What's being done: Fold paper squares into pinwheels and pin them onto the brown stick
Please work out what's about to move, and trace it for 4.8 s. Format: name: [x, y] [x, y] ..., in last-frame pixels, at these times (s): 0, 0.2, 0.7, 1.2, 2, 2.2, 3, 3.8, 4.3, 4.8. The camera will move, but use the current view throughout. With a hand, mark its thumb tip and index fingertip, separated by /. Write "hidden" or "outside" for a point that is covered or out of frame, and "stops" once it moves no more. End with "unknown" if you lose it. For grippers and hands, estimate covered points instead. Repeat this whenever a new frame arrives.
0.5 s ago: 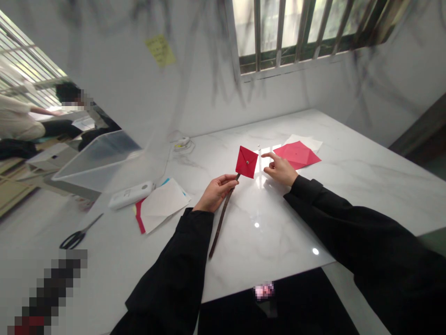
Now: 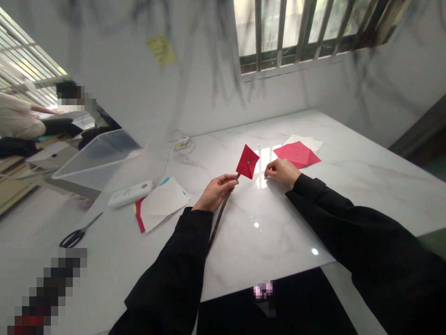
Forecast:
red paper square: [247, 162] [248, 162] [247, 161] [247, 162] [248, 162] [248, 162] [251, 165] [249, 162] [249, 163] [228, 150]
brown stick: [219, 218] [219, 218] [219, 218] [219, 218] [218, 218] [219, 218] [220, 219] [219, 219] [219, 218] [224, 207]
small metal pin: [249, 163] [249, 163] [248, 161] [248, 162] [249, 162] [250, 163] [252, 166] [250, 163] [250, 163] [228, 150]
left hand: [238, 182]/[238, 177] [239, 183]/[239, 178] [238, 182]/[238, 178] [238, 182]/[238, 178] [239, 183]/[238, 178] [240, 183]/[238, 179] [241, 185]/[240, 181] [240, 184]/[239, 180] [240, 184]/[239, 179] [227, 174]/[227, 168]
right hand: [269, 172]/[267, 177] [270, 168]/[263, 155] [269, 172]/[265, 176] [269, 174]/[265, 180] [271, 172]/[267, 176] [270, 168]/[263, 159] [271, 163]/[265, 142] [270, 170]/[264, 173] [271, 167]/[262, 155] [266, 173]/[262, 176]

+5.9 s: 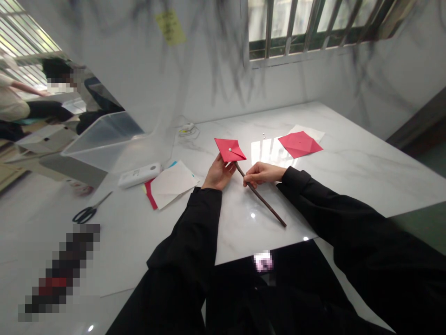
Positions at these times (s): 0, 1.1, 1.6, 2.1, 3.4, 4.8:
red paper square: [230, 150] [232, 157] [237, 150] [239, 149] [237, 156] [237, 161]
brown stick: [259, 195] [256, 207] [242, 206] [246, 206] stops
small metal pin: [230, 149] [232, 156] [238, 149] [240, 149] hidden hidden
left hand: [228, 151]/[228, 151] [231, 152]/[234, 154] [236, 154]/[234, 156] unknown
right hand: [243, 182]/[245, 188] [241, 161]/[240, 160] [244, 155]/[246, 154] [245, 153]/[249, 153] [248, 149]/[246, 145] [241, 163]/[241, 163]

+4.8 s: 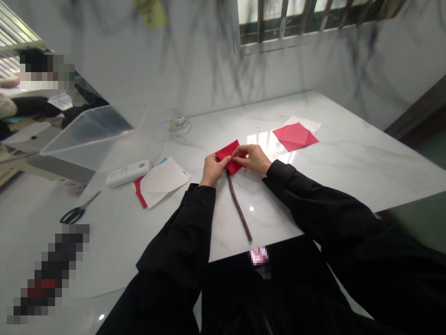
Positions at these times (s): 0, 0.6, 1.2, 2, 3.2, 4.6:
red paper square: [229, 156] [219, 150] [215, 150] [223, 158] [225, 149] [231, 148]
left hand: [234, 156]/[230, 153] [215, 148]/[214, 150] [208, 146]/[209, 149] [214, 148]/[217, 148] [212, 146]/[214, 151] [214, 151]/[211, 142]
right hand: [233, 159]/[233, 158] [247, 152]/[243, 154] [245, 151]/[246, 148] [230, 161]/[228, 142] [242, 154]/[238, 144] [244, 141]/[243, 136]

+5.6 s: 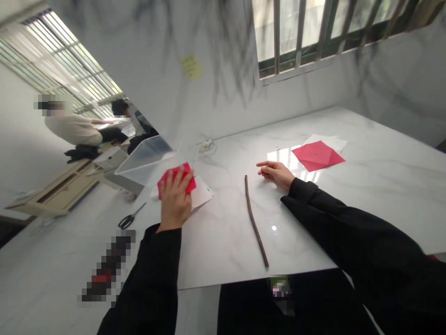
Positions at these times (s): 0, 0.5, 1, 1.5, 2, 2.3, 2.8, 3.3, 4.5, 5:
red paper square: [177, 181] [187, 196] [184, 197] stops
red paper square: [318, 155] [318, 155] [318, 155] [318, 155] [315, 153] [316, 154] [282, 138] [244, 163] [253, 169] [256, 174]
left hand: [193, 190]/[193, 172] [203, 192]/[198, 185] [215, 181]/[212, 172] [243, 169]/[244, 179] [237, 168]/[241, 176] [238, 168]/[242, 176] [246, 166]/[252, 159] [245, 166]/[244, 164] [250, 170]/[247, 163] [254, 173]/[251, 168]
right hand: [260, 169]/[258, 166] [259, 170]/[256, 167] [259, 168]/[256, 166] [260, 166]/[257, 166] [325, 153]/[341, 143] [332, 155]/[342, 142] [277, 158]/[274, 160] [266, 165]/[270, 157] [263, 166]/[269, 166] [260, 170]/[259, 171]

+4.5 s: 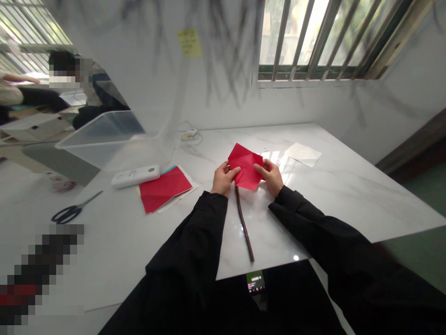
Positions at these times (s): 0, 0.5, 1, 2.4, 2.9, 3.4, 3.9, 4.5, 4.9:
left hand: [242, 168]/[237, 161] [246, 170]/[240, 167] [247, 172]/[242, 168] [244, 173]/[241, 169] [238, 166]/[234, 157] [247, 172]/[243, 170] [244, 169]/[240, 167] [247, 171]/[243, 171] [238, 167]/[235, 163]
right hand: [255, 165]/[259, 166] [251, 168]/[248, 170] [251, 169]/[248, 171] unknown

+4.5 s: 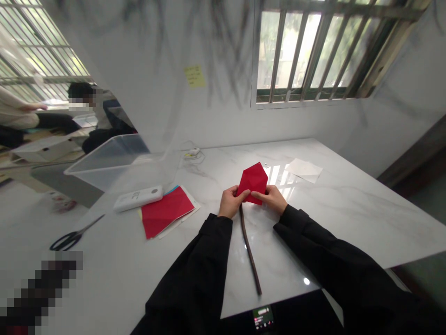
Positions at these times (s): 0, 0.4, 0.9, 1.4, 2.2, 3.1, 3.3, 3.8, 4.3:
red paper square: [253, 181] [248, 191] [250, 197] [250, 194] [253, 188] stops
left hand: [251, 190]/[247, 190] [243, 186]/[239, 182] [245, 186]/[244, 191] [254, 194]/[246, 179] [254, 194]/[240, 175] [253, 190]/[249, 186] stops
right hand: [251, 193]/[251, 194] [250, 201]/[249, 202] [250, 201]/[251, 202] [251, 200]/[251, 200] [257, 184]/[259, 186] [255, 189]/[252, 187] stops

